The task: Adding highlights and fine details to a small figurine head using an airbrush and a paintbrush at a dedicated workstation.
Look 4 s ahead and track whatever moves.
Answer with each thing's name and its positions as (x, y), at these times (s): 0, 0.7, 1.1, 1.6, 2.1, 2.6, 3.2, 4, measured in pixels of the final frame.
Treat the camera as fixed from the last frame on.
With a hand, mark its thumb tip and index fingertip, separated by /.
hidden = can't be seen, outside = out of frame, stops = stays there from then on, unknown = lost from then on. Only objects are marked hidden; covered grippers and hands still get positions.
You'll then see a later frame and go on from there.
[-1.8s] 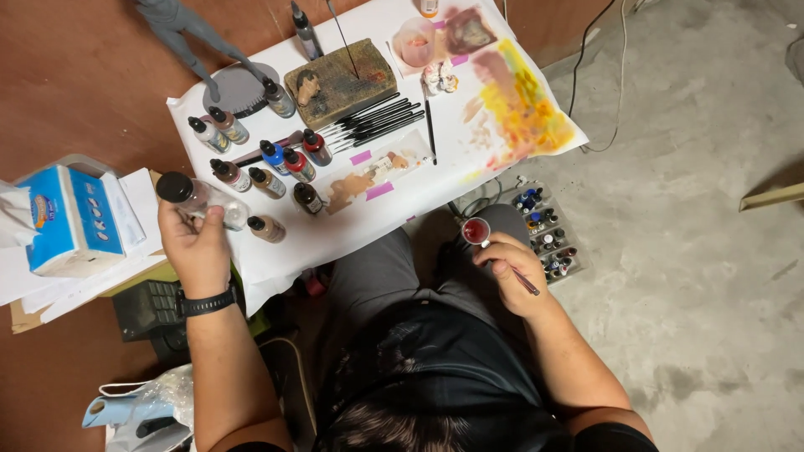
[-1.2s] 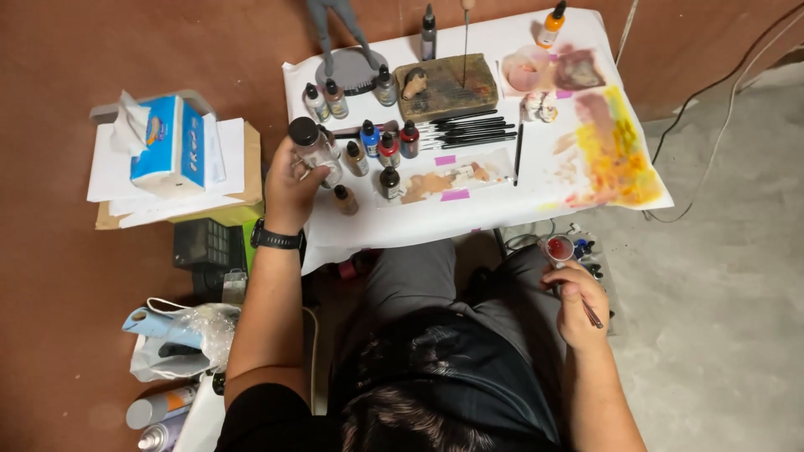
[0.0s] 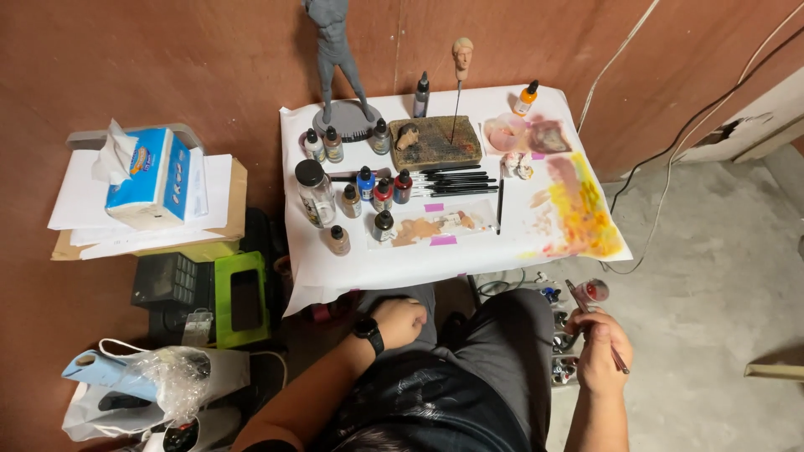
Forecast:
red-handled airbrush with paint cup: (595, 323) (636, 328) (648, 336) (653, 336) (653, 321) (646, 320) (658, 273) (538, 130)
right hand: (603, 324)/(576, 323) (642, 327)/(615, 323) (661, 339)/(629, 334) (668, 341)/(635, 335) (664, 325)/(633, 319) (658, 326)/(626, 320) (642, 274)/(637, 268) (551, 143)/(538, 133)

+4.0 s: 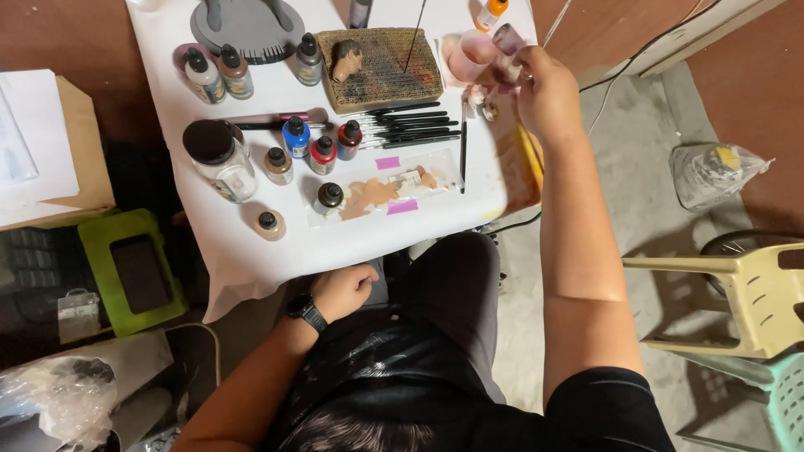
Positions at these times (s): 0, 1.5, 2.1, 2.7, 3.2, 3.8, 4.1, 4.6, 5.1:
red-handled airbrush with paint cup: (518, 59) (553, 54) (560, 69) (581, 195) (610, 250) (596, 232) (585, 223) (590, 217) (572, 211)
left hand: (367, 283)/(375, 279) (367, 280)/(376, 279) (371, 286)/(380, 281) (605, 265)/(609, 248) (637, 330)/(617, 316) (645, 306)/(634, 293) (637, 295)/(621, 285) (626, 288)/(618, 278) (616, 280)/(601, 268)
right hand: (531, 78)/(518, 63) (550, 55)/(551, 55) (553, 65)/(557, 68) (574, 195)/(586, 191) (576, 231)/(593, 229) (563, 225)/(578, 220) (547, 226)/(563, 215) (547, 227)/(562, 213) (544, 223)/(559, 209)

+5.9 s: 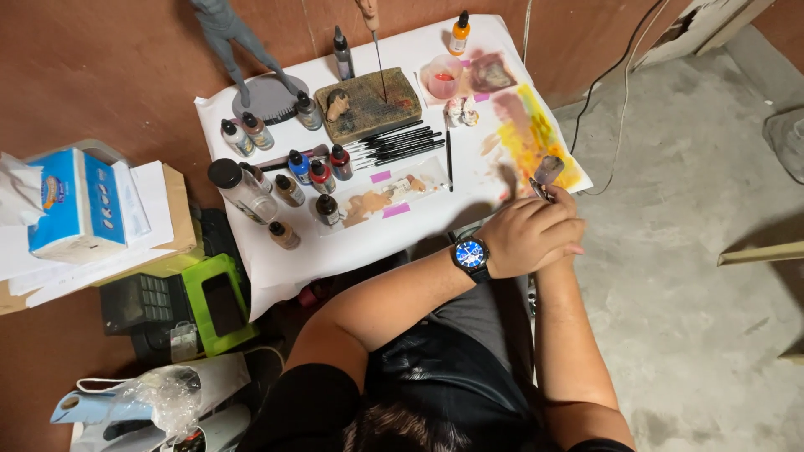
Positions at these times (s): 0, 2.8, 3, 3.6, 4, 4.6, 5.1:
figurine head on a stick: (368, 11) hidden (427, 81) (433, 109) (435, 108) (434, 113) (434, 116)
left hand: (582, 245)/(569, 232) (412, 69)/(425, 72) (428, 127)/(443, 124) (443, 161)/(453, 157) (446, 159)/(452, 155) (446, 160)/(449, 158) (443, 162)/(455, 160)
right hand: (546, 200)/(559, 184) (537, 181)/(539, 171) (538, 180)/(544, 172) (528, 183)/(537, 172) (526, 186)/(533, 181) stops

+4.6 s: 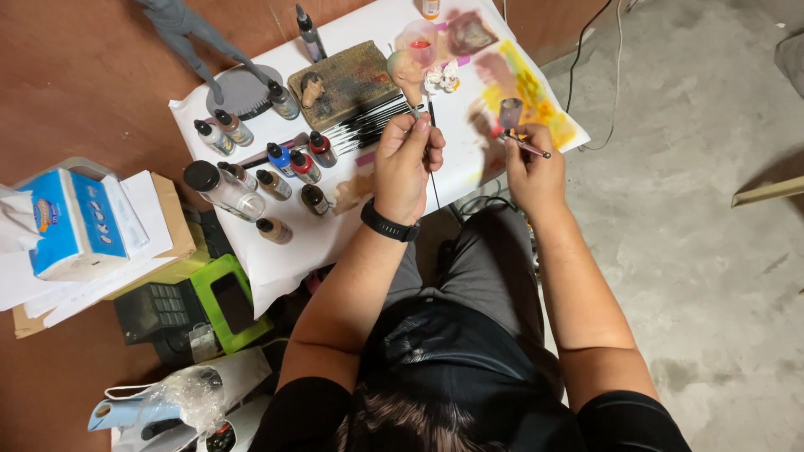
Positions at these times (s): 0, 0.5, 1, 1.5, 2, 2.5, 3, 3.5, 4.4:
red-handled airbrush with paint cup: (521, 141) (521, 144) (518, 145) (553, 159) (540, 170) (522, 178) (519, 183) (520, 183) (517, 213)
figurine head on a stick: (406, 74) (408, 78) (412, 81) (427, 94) (437, 109) (433, 117) (432, 119) (432, 120) (473, 137)
left hand: (422, 123)/(425, 120) (419, 125)/(432, 122) (422, 127)/(435, 125) (432, 140)/(446, 137) (440, 153)/(453, 151) (435, 159)/(448, 162) (435, 161)/(447, 163) (434, 162)/(447, 164) (471, 181)/(482, 179)
right hand: (512, 142)/(519, 133) (511, 144)/(520, 139) (508, 147)/(517, 141) (543, 153)/(550, 140) (530, 165)/(535, 153) (511, 174)/(517, 166) (508, 180)/(516, 171) (507, 180)/(515, 170) (509, 204)/(520, 194)

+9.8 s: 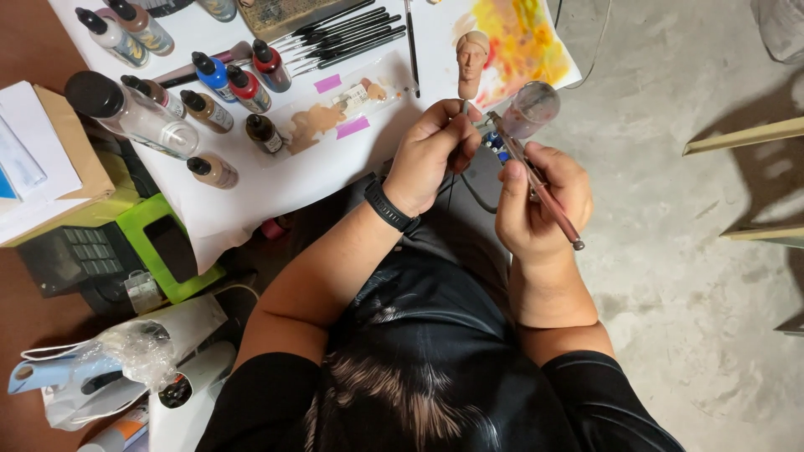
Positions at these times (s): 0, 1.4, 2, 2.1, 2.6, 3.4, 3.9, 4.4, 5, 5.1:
red-handled airbrush with paint cup: (530, 171) (535, 180) (536, 194) (537, 194) (531, 186) (536, 177) (529, 181) (532, 178) stops
figurine head on a stick: (471, 62) (469, 60) (451, 38) (453, 41) (460, 49) stops
left hand: (463, 117)/(476, 117) (464, 116)/(476, 118) (455, 92)/(464, 92) (456, 93)/(466, 95) (461, 101)/(467, 101) (465, 102)/(468, 101) (464, 101)/(467, 102) (462, 102)/(466, 100) (465, 103)/(459, 104) (466, 104)/(457, 105)

